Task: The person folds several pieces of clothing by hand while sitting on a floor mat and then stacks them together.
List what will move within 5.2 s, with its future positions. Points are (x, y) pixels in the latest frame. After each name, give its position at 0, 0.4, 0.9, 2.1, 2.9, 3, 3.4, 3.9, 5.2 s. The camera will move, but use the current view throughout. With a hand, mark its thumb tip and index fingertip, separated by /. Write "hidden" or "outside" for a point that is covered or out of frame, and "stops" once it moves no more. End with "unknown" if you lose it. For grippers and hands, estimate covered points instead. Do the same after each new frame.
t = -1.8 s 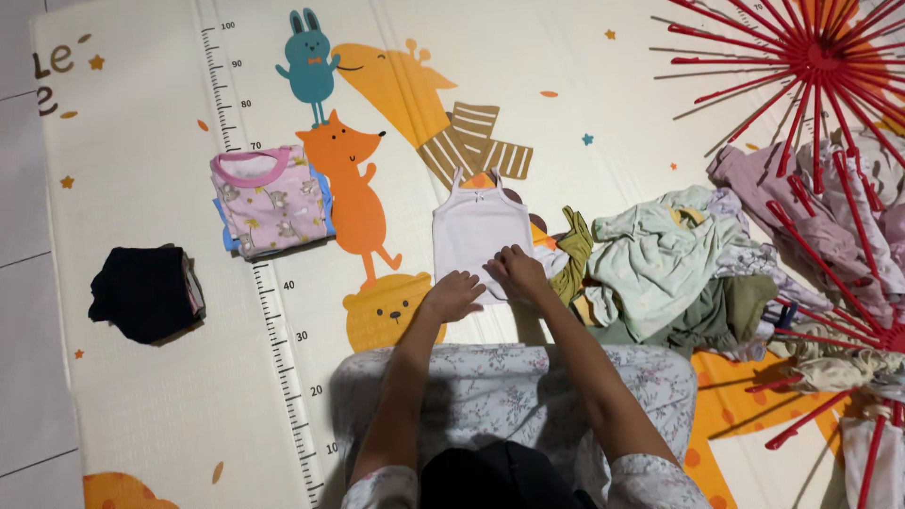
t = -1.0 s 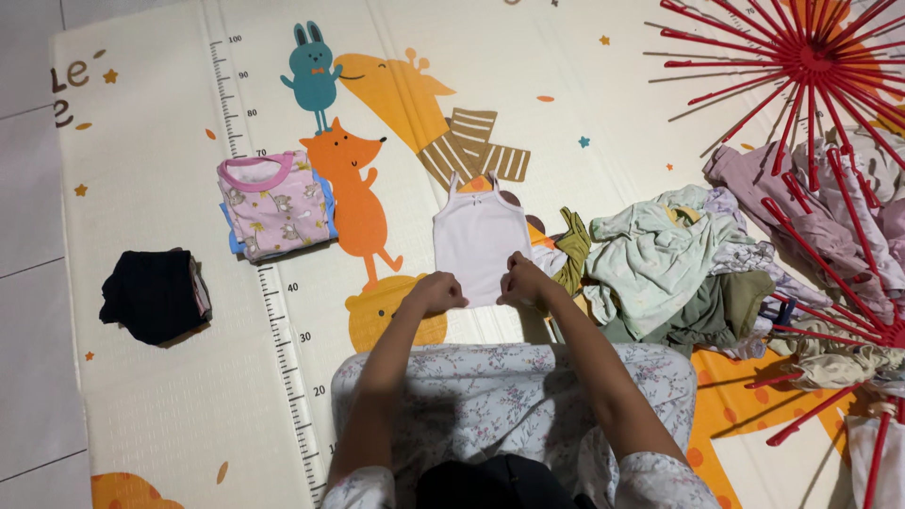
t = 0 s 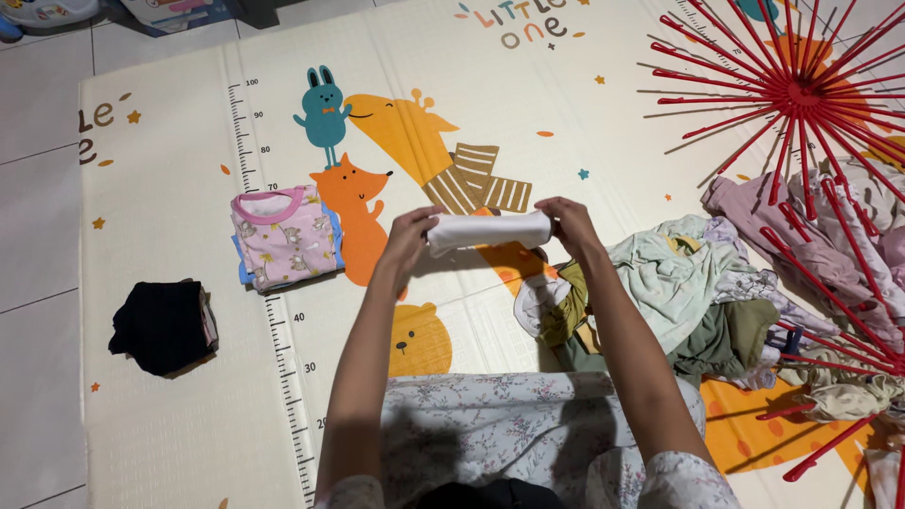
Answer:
pale pink camisole: (488, 230) (480, 205) (477, 250) (474, 262) (490, 405) stops
white tank top: (534, 303) (534, 303) (534, 303) (542, 318) (601, 424) (600, 425) (590, 468) outside outside
left hand: (435, 219)/(443, 211) (430, 203)/(432, 196) (439, 275)/(430, 271) (466, 293)/(455, 272) (502, 260)/(500, 249) (486, 253)/(487, 248) (440, 253)/(446, 245) (503, 232)/(512, 236) (471, 256)/(489, 258)
right hand: (548, 207)/(538, 207) (544, 199)/(538, 194) (519, 276)/(527, 254) (539, 279)/(551, 272) (557, 218)/(561, 224) (570, 214)/(576, 220) (560, 240)/(565, 243) (501, 278)/(497, 259) (543, 250)/(547, 241)

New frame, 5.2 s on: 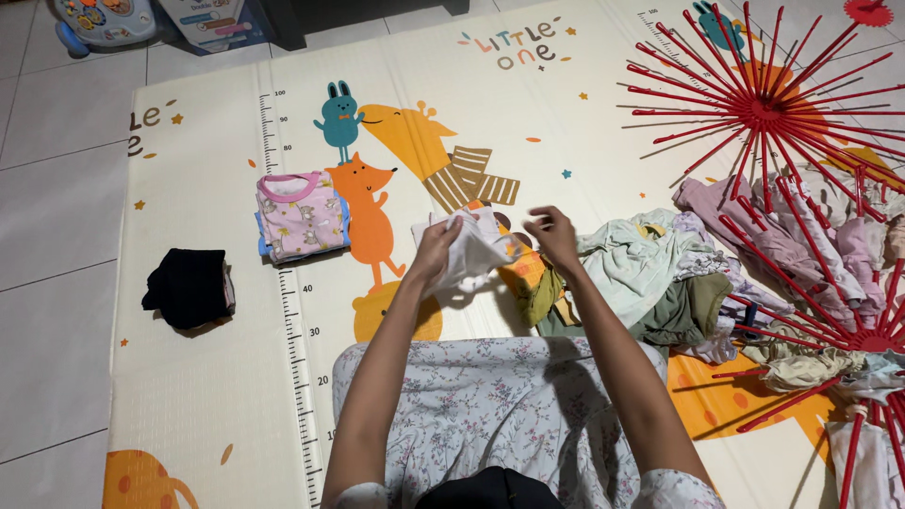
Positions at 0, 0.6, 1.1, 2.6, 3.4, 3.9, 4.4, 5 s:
white tank top: (472, 252) (465, 256) (464, 242) (470, 201) (471, 218) (469, 198) (469, 205) (450, 161)
left hand: (458, 218)/(474, 224) (476, 248)/(477, 223) (404, 220)/(412, 205) (414, 204)/(427, 197) (459, 264)/(455, 249) (455, 257)/(439, 249) (451, 256)/(442, 258) (427, 201)/(433, 201)
right hand: (525, 224)/(529, 217) (488, 221)/(490, 215) (528, 220)/(529, 215) (541, 200)/(527, 195) (511, 237)/(517, 232) (509, 237)/(521, 242) (517, 242)/(523, 247) (516, 189)/(511, 191)

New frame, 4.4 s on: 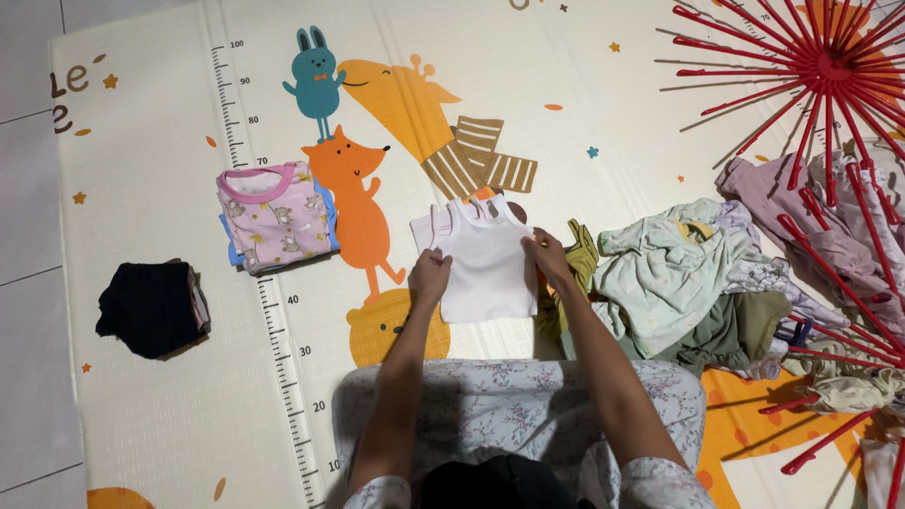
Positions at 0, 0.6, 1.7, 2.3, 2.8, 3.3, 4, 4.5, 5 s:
white tank top: (486, 264) (428, 268) (442, 223) (503, 288) outside stops
olive green camisole: (578, 263) (578, 263) (578, 263) (578, 263) (544, 276) (519, 237) (507, 250) (517, 252) (514, 258)
left hand: (451, 261)/(440, 261) (421, 205)/(428, 203) (426, 270)/(415, 266) (460, 281)/(460, 268) (504, 283)/(500, 278) (515, 226)/(509, 224) (494, 235)/(496, 236) (529, 267)/(510, 250) (463, 247)/(483, 241)
right hand: (525, 239)/(531, 243) (525, 185)/(518, 185) (506, 249)/(507, 241) (520, 272)/(526, 263) (530, 287)/(537, 288) (526, 246)/(525, 227) (526, 249)/(526, 221) (524, 245)/(519, 228) (545, 229)/(538, 230)

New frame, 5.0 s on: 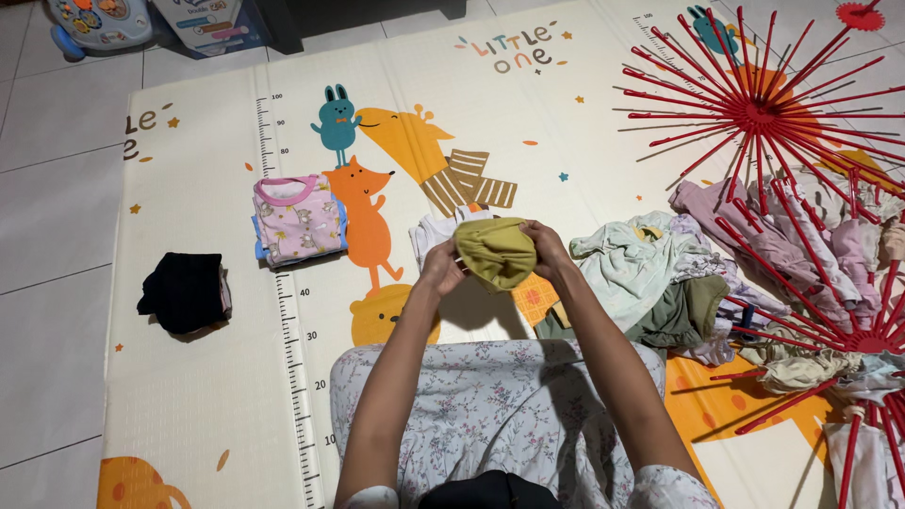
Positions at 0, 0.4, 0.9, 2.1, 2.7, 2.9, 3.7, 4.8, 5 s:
olive green camisole: (495, 252) (485, 254) (490, 260) (480, 232) (496, 238) (497, 246) (478, 208) (466, 230) (468, 260)
left hand: (451, 240)/(469, 237) (455, 236)/(464, 241) (450, 231)/(478, 235) (483, 262)/(476, 257) (452, 235)/(454, 240) (441, 224)/(437, 227) (414, 189)/(418, 187) (424, 249)/(419, 258) (434, 296)/(432, 297)
right hand: (520, 224)/(515, 228) (523, 243)/(510, 241) (510, 249)/(499, 251) (502, 205)/(512, 208) (535, 203)/(527, 205) (527, 202)/(530, 205) (542, 181)/(529, 183) (520, 246)/(511, 244) (510, 292)/(504, 285)

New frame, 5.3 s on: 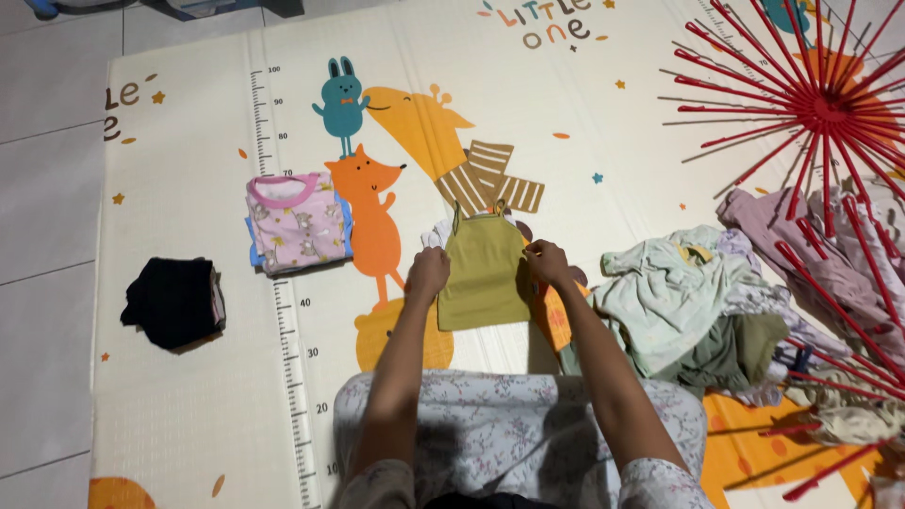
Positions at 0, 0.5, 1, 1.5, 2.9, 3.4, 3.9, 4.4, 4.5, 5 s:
olive green camisole: (484, 271) (482, 261) (481, 262) (478, 263) (478, 250) (470, 247) (466, 246) (468, 249) (467, 251) (456, 252)
left hand: (446, 257)/(442, 259) (458, 232)/(453, 234) (452, 234)/(443, 225) (445, 252)/(433, 263) (423, 217)/(425, 217) (431, 269)/(430, 271) (463, 267)/(457, 248) (452, 265)/(419, 260) (451, 265)/(419, 267) (433, 260)/(415, 250)
right hand: (524, 250)/(528, 249) (514, 234)/(521, 235) (519, 231)/(524, 231) (515, 247)/(526, 254) (533, 212)/(533, 205) (525, 251)/(522, 246) (491, 254)/(499, 230) (497, 254)/(520, 233) (496, 255)/(518, 233) (488, 252)/(492, 240)

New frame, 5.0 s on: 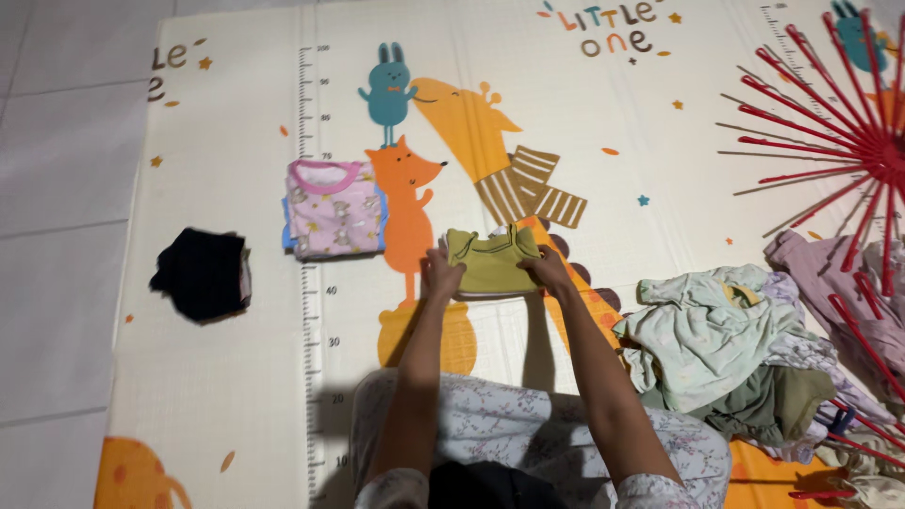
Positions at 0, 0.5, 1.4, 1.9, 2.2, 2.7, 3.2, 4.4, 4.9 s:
olive green camisole: (492, 263) (379, 266) (325, 289) (324, 298) stops
light green printed shirt: (703, 334) (703, 334) (703, 334) (703, 334) (703, 334) (703, 334) (711, 323) (560, 330) (570, 318)
left hand: (464, 264)/(446, 252) (350, 261)/(347, 238) (357, 296)/(332, 269) (401, 280)/(394, 270) (479, 283)/(473, 250) (595, 302)/(598, 271) (590, 314)/(588, 289) (560, 264)/(562, 265) (507, 226)/(528, 233)
right hand: (521, 262)/(526, 250) (426, 261)/(436, 234) (383, 287)/(397, 265) (456, 279)/(471, 264) (523, 274)/(536, 251) (625, 318)/(649, 297) (650, 320)/(649, 321) (575, 278)/(569, 283) (571, 318)/(574, 279)

